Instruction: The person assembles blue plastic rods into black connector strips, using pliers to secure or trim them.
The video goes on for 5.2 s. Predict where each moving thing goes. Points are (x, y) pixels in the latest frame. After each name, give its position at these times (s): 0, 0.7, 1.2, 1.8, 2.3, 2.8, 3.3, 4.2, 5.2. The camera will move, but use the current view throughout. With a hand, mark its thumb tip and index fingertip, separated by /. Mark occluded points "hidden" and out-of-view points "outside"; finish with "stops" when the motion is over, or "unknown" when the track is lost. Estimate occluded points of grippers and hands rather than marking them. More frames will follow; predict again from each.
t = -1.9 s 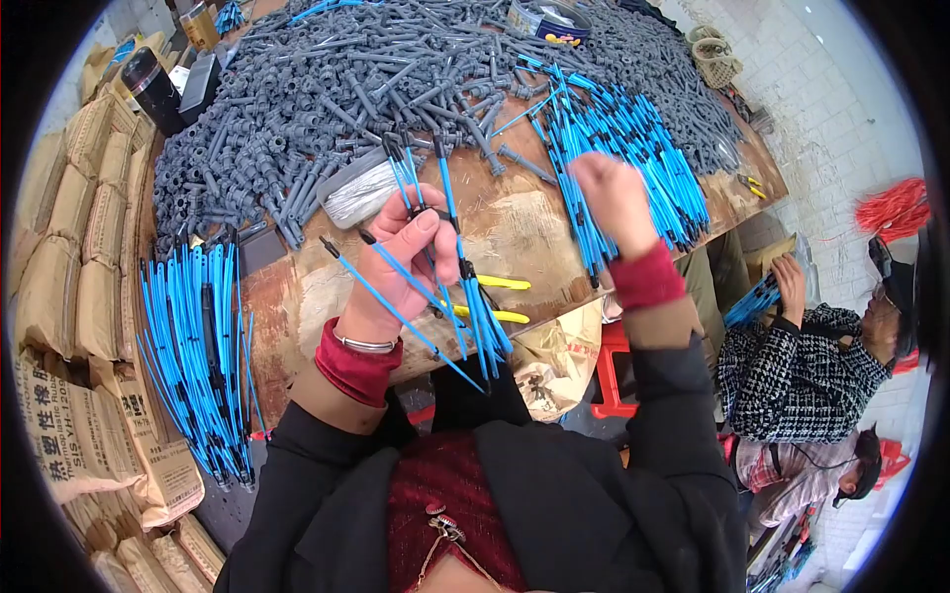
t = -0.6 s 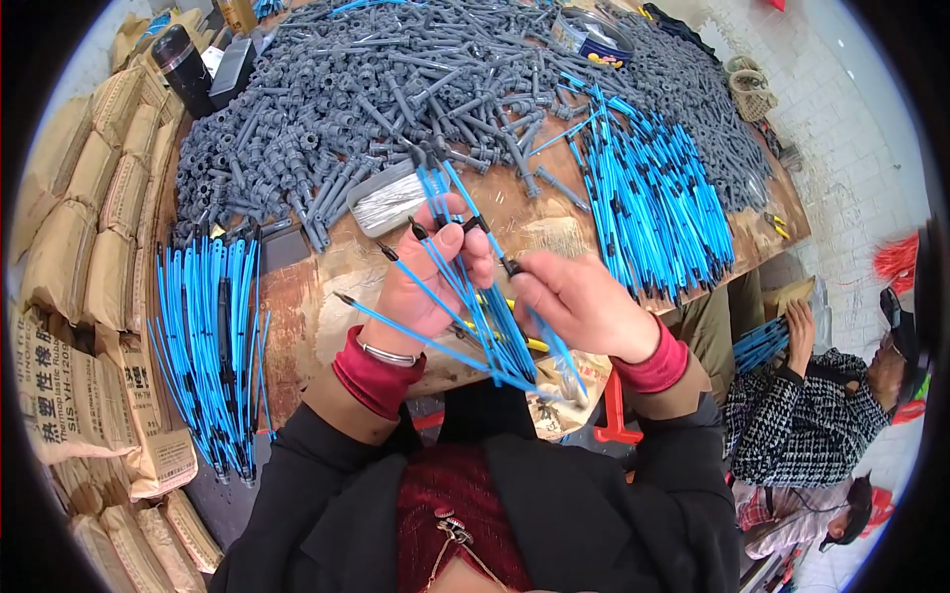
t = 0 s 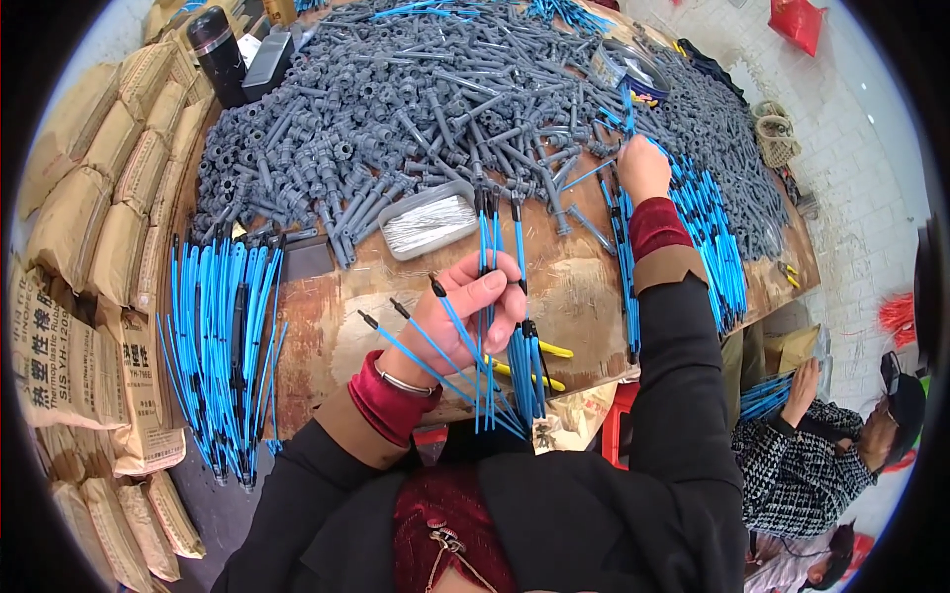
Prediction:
bundle of blue rods with black connectors: (502, 311) (507, 311) (521, 325) (509, 331) (501, 329) (495, 320) (505, 323) (506, 332) (514, 331)
blue rod with black joints: (629, 126) (545, 298) (559, 306) hidden hidden hidden hidden hidden hidden
blue rod with black joints: hidden hidden hidden (627, 243) (610, 224) (551, 275) (559, 319) hidden hidden
blue rod with black joints: hidden hidden hidden hidden hidden hidden hidden (611, 347) (558, 329)
left hand: (493, 277)/(514, 273) (478, 261)/(500, 255) (498, 264)/(521, 260) (492, 277)/(515, 270) (487, 258)/(509, 258) (473, 241)/(493, 249) (488, 244)/(510, 249) (492, 255)/(511, 251) (517, 292)/(527, 265)
right hand: (625, 147)/(638, 148) (563, 329)/(553, 305) (577, 325)/(564, 306) (623, 266)/(640, 267) (617, 284)/(629, 277) (535, 214)/(540, 220) (564, 325)/(570, 339) (622, 359)/(618, 346) (636, 234)/(645, 233)

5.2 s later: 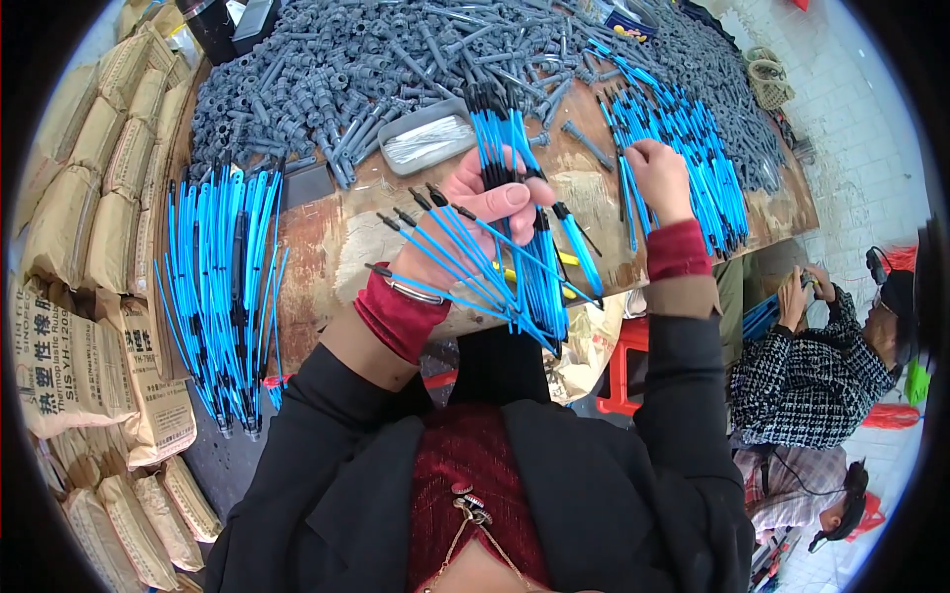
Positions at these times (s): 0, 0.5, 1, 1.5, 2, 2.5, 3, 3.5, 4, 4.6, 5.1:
bundle of blue rods with black connectors: (517, 219) (514, 227) (546, 258) (443, 402) (435, 424) (390, 356) stops
blue rod with black joints: hidden (694, 116) (590, 253) hidden hidden hidden hidden hidden hidden hidden hidden
yellow-handled pliers: (546, 268) (546, 268) (546, 268) (546, 268) (546, 268) (466, 283) (452, 328) stops
thin metal wire: hidden hidden hidden hidden hidden hidden hidden hidden (413, 305) (414, 296) (408, 283)
left hand: (516, 179)/(523, 155) (508, 173)/(525, 163) (568, 220)/(572, 193) (469, 385)/(474, 365) (460, 407)/(469, 388) (398, 335)/(408, 321) (410, 341)/(422, 328) (406, 338)/(418, 325) (407, 335)/(417, 319) (410, 337)/(419, 324) (397, 330)/(418, 321)
right hand: (628, 147)/(637, 148) (704, 123)/(704, 117) (594, 265)/(589, 244) (514, 408)/(501, 395) (423, 405)/(390, 387) (504, 264)/(496, 227) (435, 128)/(430, 120) (430, 111)/(429, 113) (457, 300)/(427, 291) (453, 293)/(426, 288) (440, 292)/(412, 279)

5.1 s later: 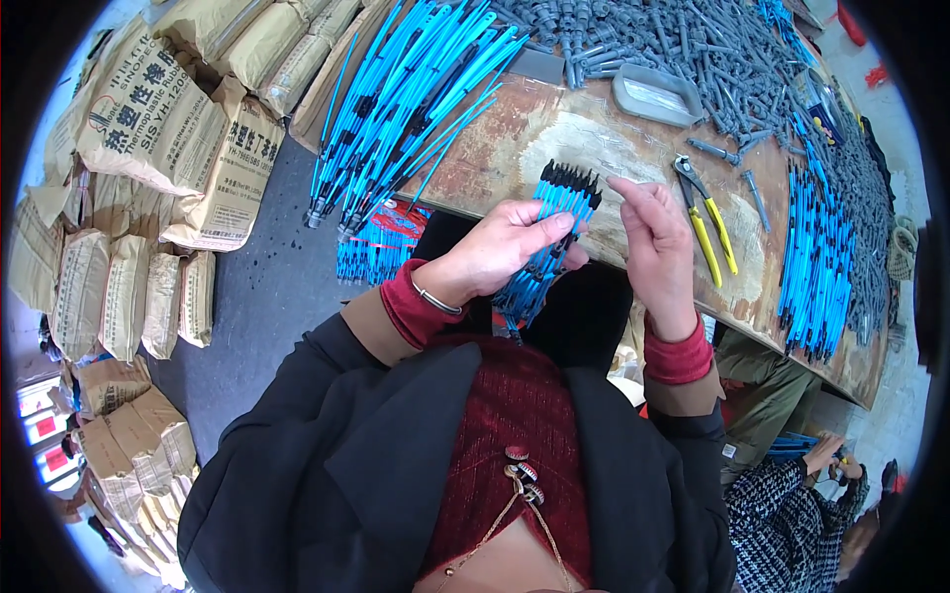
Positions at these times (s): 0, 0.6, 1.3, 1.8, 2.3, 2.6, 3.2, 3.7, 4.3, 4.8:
bundle of blue rods with black connectors: (546, 245) (544, 244) (544, 247) (543, 250) (544, 253) (545, 254) (545, 255) (547, 269) (557, 257) (557, 243)
thin metal wire: (606, 185) (602, 180) (601, 182) (593, 179) (594, 183) (595, 185) (590, 186) (573, 263) (580, 235) (566, 216)
left hand: (566, 220)/(582, 227) (565, 214)/(580, 225) (568, 223)/(583, 230) (561, 210)/(581, 231) (561, 215)/(579, 238) (565, 223)/(580, 237) (571, 237)/(584, 243) (568, 273)/(591, 262) (571, 271)/(587, 261) (568, 263)/(586, 259)
right hand: (624, 211)/(613, 183) (632, 201)/(612, 178) (628, 206)/(612, 182) (617, 199)/(603, 175) (622, 199)/(601, 178) (630, 205)/(605, 178) (622, 207)/(601, 173) (670, 82)/(667, 74) (674, 90)/(674, 86) (492, 378)/(496, 381)

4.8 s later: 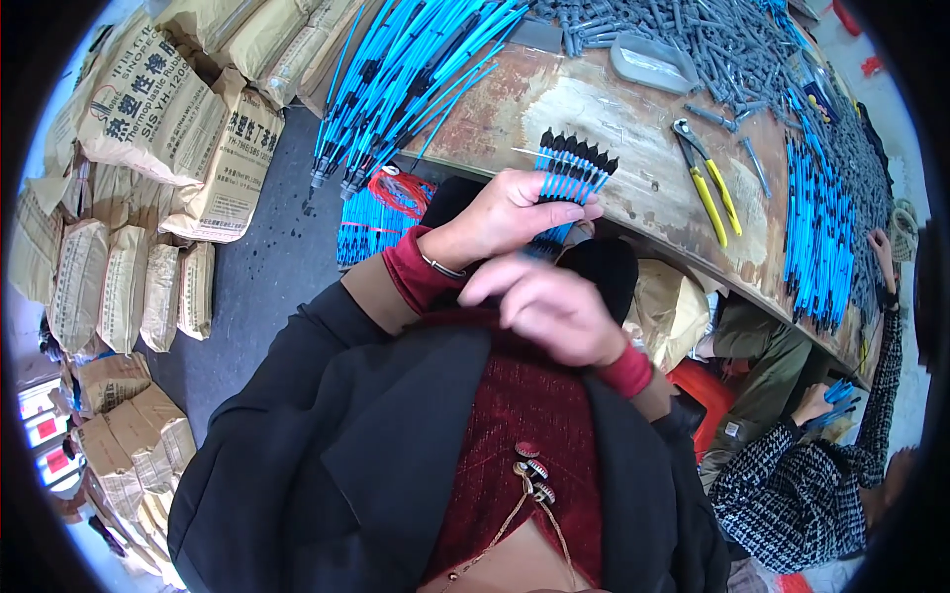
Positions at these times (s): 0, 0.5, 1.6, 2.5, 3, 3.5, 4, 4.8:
bundle of blue rods with black connectors: (564, 193) (557, 224) (560, 216) (553, 208) (552, 211) (550, 207) (552, 208) (562, 206)
thin metal wire: (572, 166) (580, 206) (584, 200) (573, 188) (573, 189) (571, 187) (567, 185) (570, 172)
thin metal wire: hidden hidden (635, 174) (615, 157) (605, 155) (586, 149) (587, 157) (585, 147)
right hand: (502, 323)/(506, 327) (677, 221)/(677, 213) (666, 206)/(651, 174) (643, 181)/(629, 153) (632, 181)/(618, 147) (613, 173)/(599, 143) (600, 176)/(597, 142) (661, 174)/(659, 140)

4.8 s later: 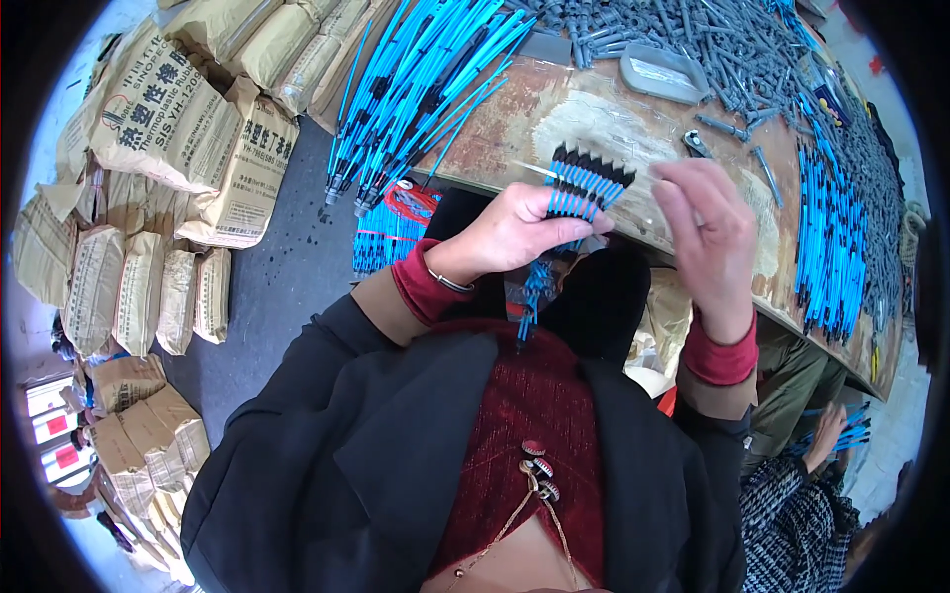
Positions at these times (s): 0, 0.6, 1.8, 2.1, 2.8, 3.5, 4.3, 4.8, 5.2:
bundle of blue rods with black connectors: (572, 222) (552, 298) (582, 272) (580, 275) (579, 276) (572, 265) (564, 255) (561, 251) (559, 246)
thin metal wire: (579, 188) (511, 400) (555, 353) (561, 358) (563, 364) (555, 343) (550, 328) (545, 314) (544, 308)
thin metal wire: (594, 163) (548, 362) (597, 298) (605, 305) (611, 312) (597, 291) (589, 276) (583, 263) (581, 256)
left hand: (590, 229)/(607, 221) (553, 333)/(584, 315) (569, 309)/(593, 300) (569, 311)/(595, 299) (551, 318)/(583, 288) (565, 304)/(595, 290) (561, 294)/(592, 289) (561, 292)/(590, 283) (559, 288)/(588, 280)
right hand: (669, 191)/(667, 156) (724, 110)/(727, 98) (673, 201)/(673, 197) (673, 232)/(668, 218) (673, 230)/(659, 213) (655, 198)/(644, 185) (644, 181)/(630, 167) (641, 178)/(628, 164) (635, 175)/(613, 153)

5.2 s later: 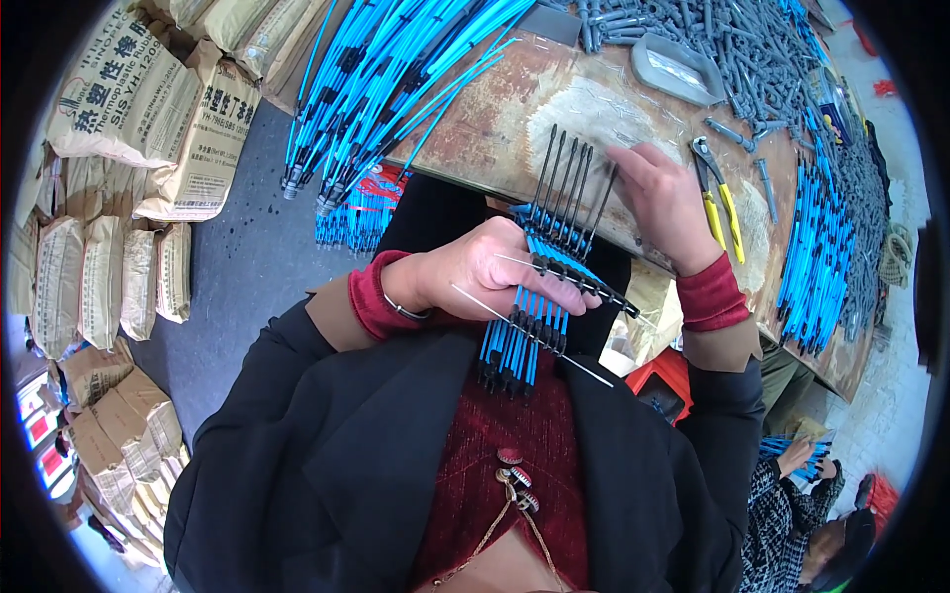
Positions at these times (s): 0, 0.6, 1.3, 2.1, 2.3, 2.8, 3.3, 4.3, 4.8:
bundle of blue rods with black connectors: (552, 267) (554, 270) (552, 267) (550, 261) (551, 259) (551, 255) (533, 375) (548, 283) (526, 287)
thin metal wire: (531, 335) (533, 343) (531, 340) (530, 333) (528, 330) (529, 320) (470, 503) hidden hidden
thin metal wire: (576, 280) (578, 295) (575, 287) (574, 279) (574, 277) (572, 264) (518, 501) (608, 246) (582, 248)
left hand: (548, 314)/(581, 308) (540, 315)/(576, 310) (546, 309)/(581, 304) (548, 311)/(581, 300) (549, 308)/(581, 296) (549, 302)/(581, 292) (507, 417)/(532, 420) (527, 303)/(543, 267) (535, 255)/(540, 229)
right hand: (634, 179)/(613, 153) (638, 186)/(616, 172) (622, 182)/(595, 159) (617, 173)/(605, 163) (617, 170)/(605, 160) (613, 168)/(590, 147) (569, 264)/(543, 249) (528, 273)/(561, 249) (516, 264)/(534, 248)

